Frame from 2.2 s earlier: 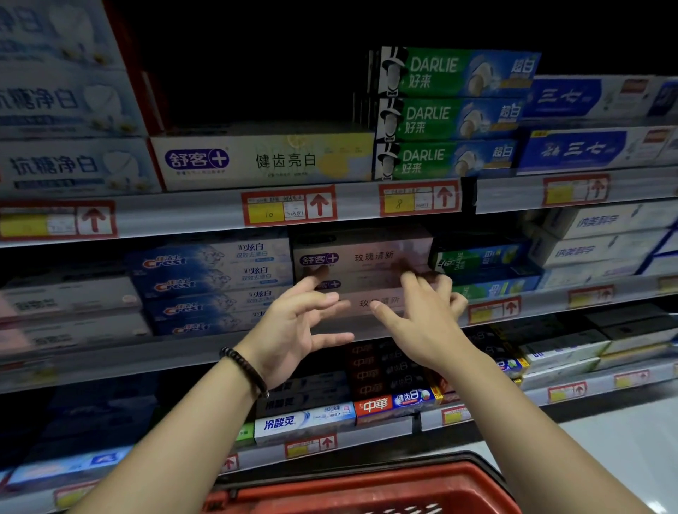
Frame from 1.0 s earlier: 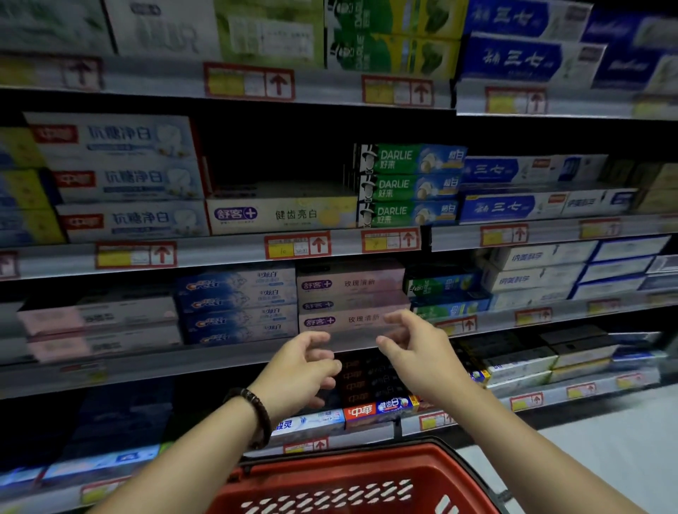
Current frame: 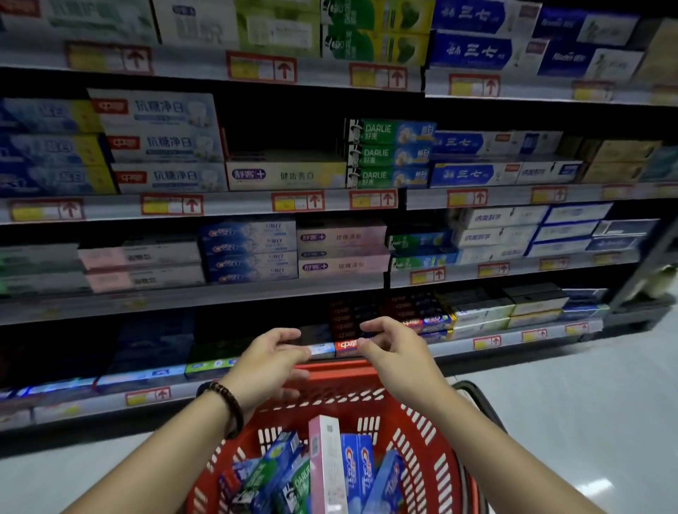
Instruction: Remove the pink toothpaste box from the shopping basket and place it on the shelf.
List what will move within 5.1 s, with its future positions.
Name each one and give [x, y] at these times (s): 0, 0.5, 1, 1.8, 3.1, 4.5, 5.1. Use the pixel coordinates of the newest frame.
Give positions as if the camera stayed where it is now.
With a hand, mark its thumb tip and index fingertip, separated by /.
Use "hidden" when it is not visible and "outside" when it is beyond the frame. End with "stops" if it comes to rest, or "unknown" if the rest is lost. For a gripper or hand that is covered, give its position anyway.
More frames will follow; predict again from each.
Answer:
left hand: [309, 349]/[302, 334] [306, 393]/[298, 378] [316, 416]/[310, 408] [303, 487]/[318, 463] [311, 480]/[307, 460] [317, 444]/[317, 435] [304, 421]/[291, 389]
right hand: [360, 337]/[361, 328] [350, 384]/[349, 384] [340, 406]/[342, 412] [335, 469]/[346, 472] [321, 504]/[344, 478] [342, 490]/[334, 451] [336, 480]/[320, 448]

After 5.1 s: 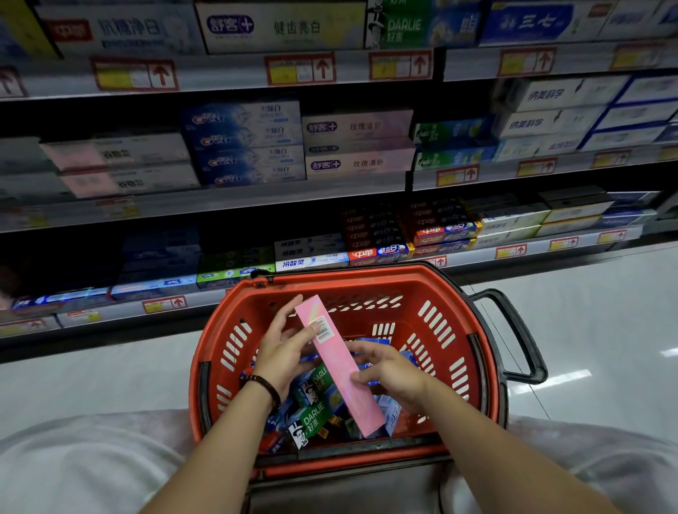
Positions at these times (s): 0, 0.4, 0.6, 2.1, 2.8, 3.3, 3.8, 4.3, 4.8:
pink toothpaste box: [340, 366] [340, 347] [348, 341] [330, 240] [344, 228] [353, 248] [358, 272] [347, 252] [323, 211]
left hand: [320, 328]/[304, 297] [317, 312]/[304, 295] [320, 302]/[301, 289] [279, 208]/[260, 216] [279, 197]/[238, 210] [367, 250]/[357, 204] [371, 242]/[355, 204] [318, 201]/[295, 180] [261, 183]/[236, 184]
right hand: [354, 378]/[337, 351] [357, 358]/[341, 339] [367, 347]/[348, 334] [387, 277]/[393, 236] [393, 227]/[397, 203] [374, 235]/[393, 209] [359, 240]/[376, 200] [368, 265]/[375, 233] [378, 250]/[383, 244]

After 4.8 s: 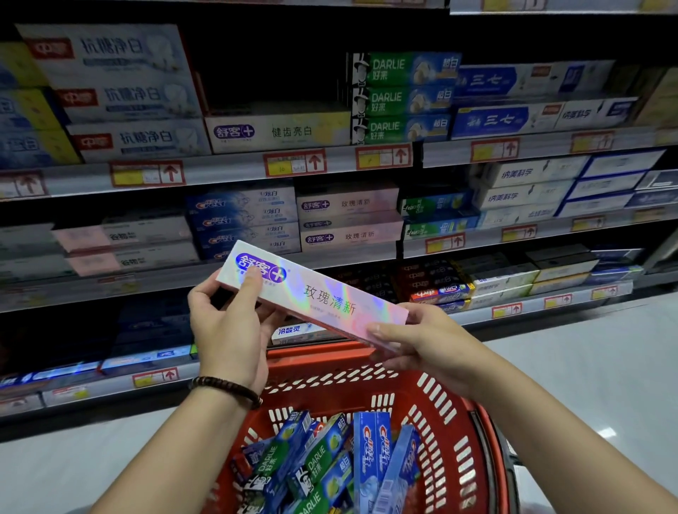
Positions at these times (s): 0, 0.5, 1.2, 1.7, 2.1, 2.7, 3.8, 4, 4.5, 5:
pink toothpaste box: [314, 297] [315, 283] [354, 275] [369, 272] [374, 257] [364, 221] [352, 207] [352, 206] [352, 210] [351, 212]
left hand: [256, 273]/[232, 273] [248, 273]/[232, 276] [273, 282]/[272, 278] [290, 286]/[284, 266] [296, 269]/[290, 252] [300, 228]/[293, 223] [313, 227]/[293, 203] [315, 226]/[291, 203] [320, 234]/[293, 210] [325, 238]/[298, 216]
right hand: [369, 332]/[374, 322] [390, 298]/[396, 293] [432, 269]/[434, 276] [452, 258]/[450, 265] [456, 248]/[458, 239] [435, 215]/[435, 212] [402, 213]/[407, 198] [401, 215]/[407, 199] [401, 217]/[407, 204] [392, 221]/[410, 203]

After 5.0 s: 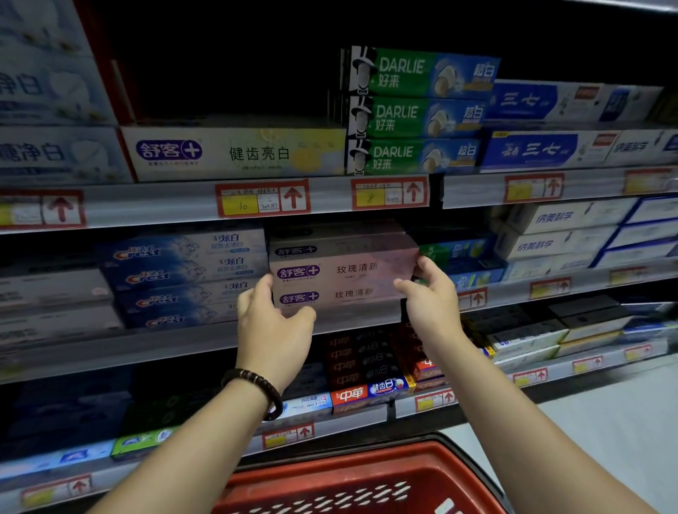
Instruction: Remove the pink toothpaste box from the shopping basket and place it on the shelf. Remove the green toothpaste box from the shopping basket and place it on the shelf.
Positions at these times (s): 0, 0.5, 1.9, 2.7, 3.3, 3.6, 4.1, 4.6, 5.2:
left hand: [306, 303]/[269, 268] [309, 303]/[271, 273] [297, 317]/[292, 299] [299, 434]/[290, 405] outside outside outside outside outside
right hand: [398, 276]/[420, 251] [396, 278]/[417, 254] [396, 281]/[399, 277] [396, 426]/[395, 414] outside outside outside outside outside

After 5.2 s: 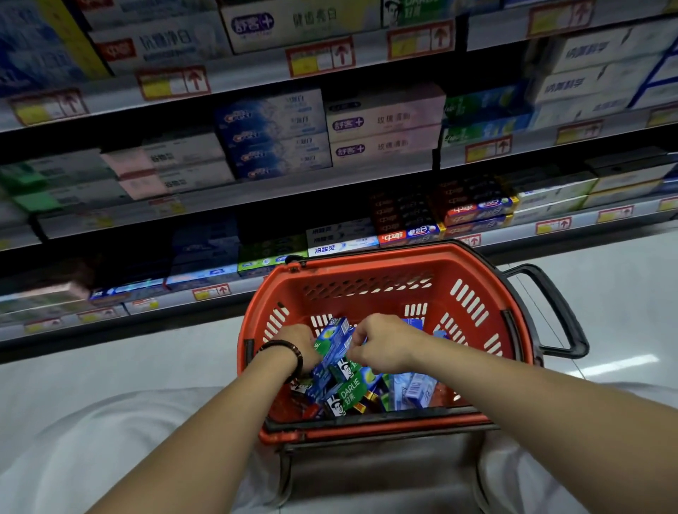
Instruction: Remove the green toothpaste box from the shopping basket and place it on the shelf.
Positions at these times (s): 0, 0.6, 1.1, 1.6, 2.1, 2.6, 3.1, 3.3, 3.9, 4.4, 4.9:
green and blue Darlie toothpaste box: [325, 341] [324, 340] [320, 339] [331, 326] [348, 293] [367, 243] [382, 225] [390, 217] [402, 190] [406, 181] [413, 176]
left hand: [319, 355]/[310, 351] [324, 370]/[307, 355] [322, 362]/[308, 358] [308, 351]/[305, 330] [314, 313]/[312, 284] [326, 273]/[326, 234] [341, 261]/[342, 218] [355, 256]/[341, 204] [357, 231]/[333, 205] [358, 221]/[340, 203] [352, 203]/[343, 197]
right hand: [350, 349]/[361, 361] [348, 349]/[359, 358] [347, 337]/[358, 347] [367, 306]/[371, 313] [397, 274]/[406, 276] [420, 231]/[418, 229] [439, 219]/[439, 218] [449, 214]/[446, 216] [462, 199]/[459, 199] [472, 193]/[466, 196] [480, 190]/[475, 191]

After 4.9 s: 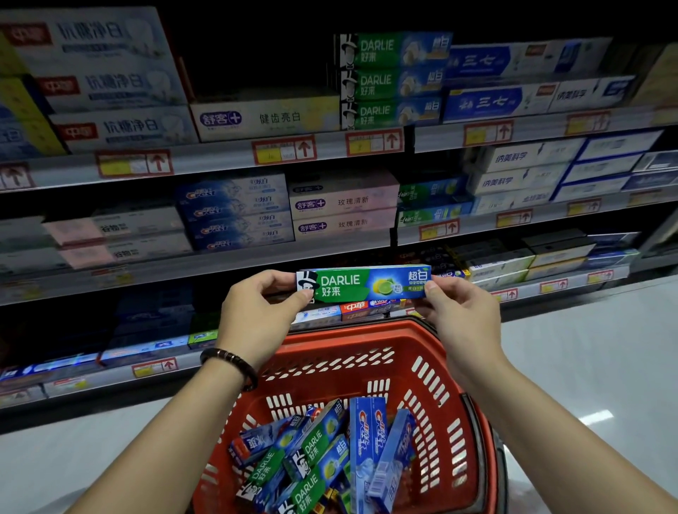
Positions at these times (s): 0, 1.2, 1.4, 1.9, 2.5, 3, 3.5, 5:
green and blue Darlie toothpaste box: [363, 284] [364, 278] [363, 278] [370, 273] [389, 275] [425, 266] [453, 218] [440, 196]
left hand: [309, 290]/[300, 283] [304, 278]/[299, 267] [300, 274]/[299, 270] [308, 286]/[302, 272] [327, 289]/[326, 265] [361, 293]/[364, 260] [405, 248]/[404, 215] [435, 218]/[406, 187]
right hand: [432, 280]/[427, 280] [433, 270]/[425, 283] [432, 270]/[425, 283] [438, 280]/[435, 274] [454, 283]/[460, 268] [488, 278]/[493, 259] [508, 231]/[513, 209] [471, 205]/[481, 189]

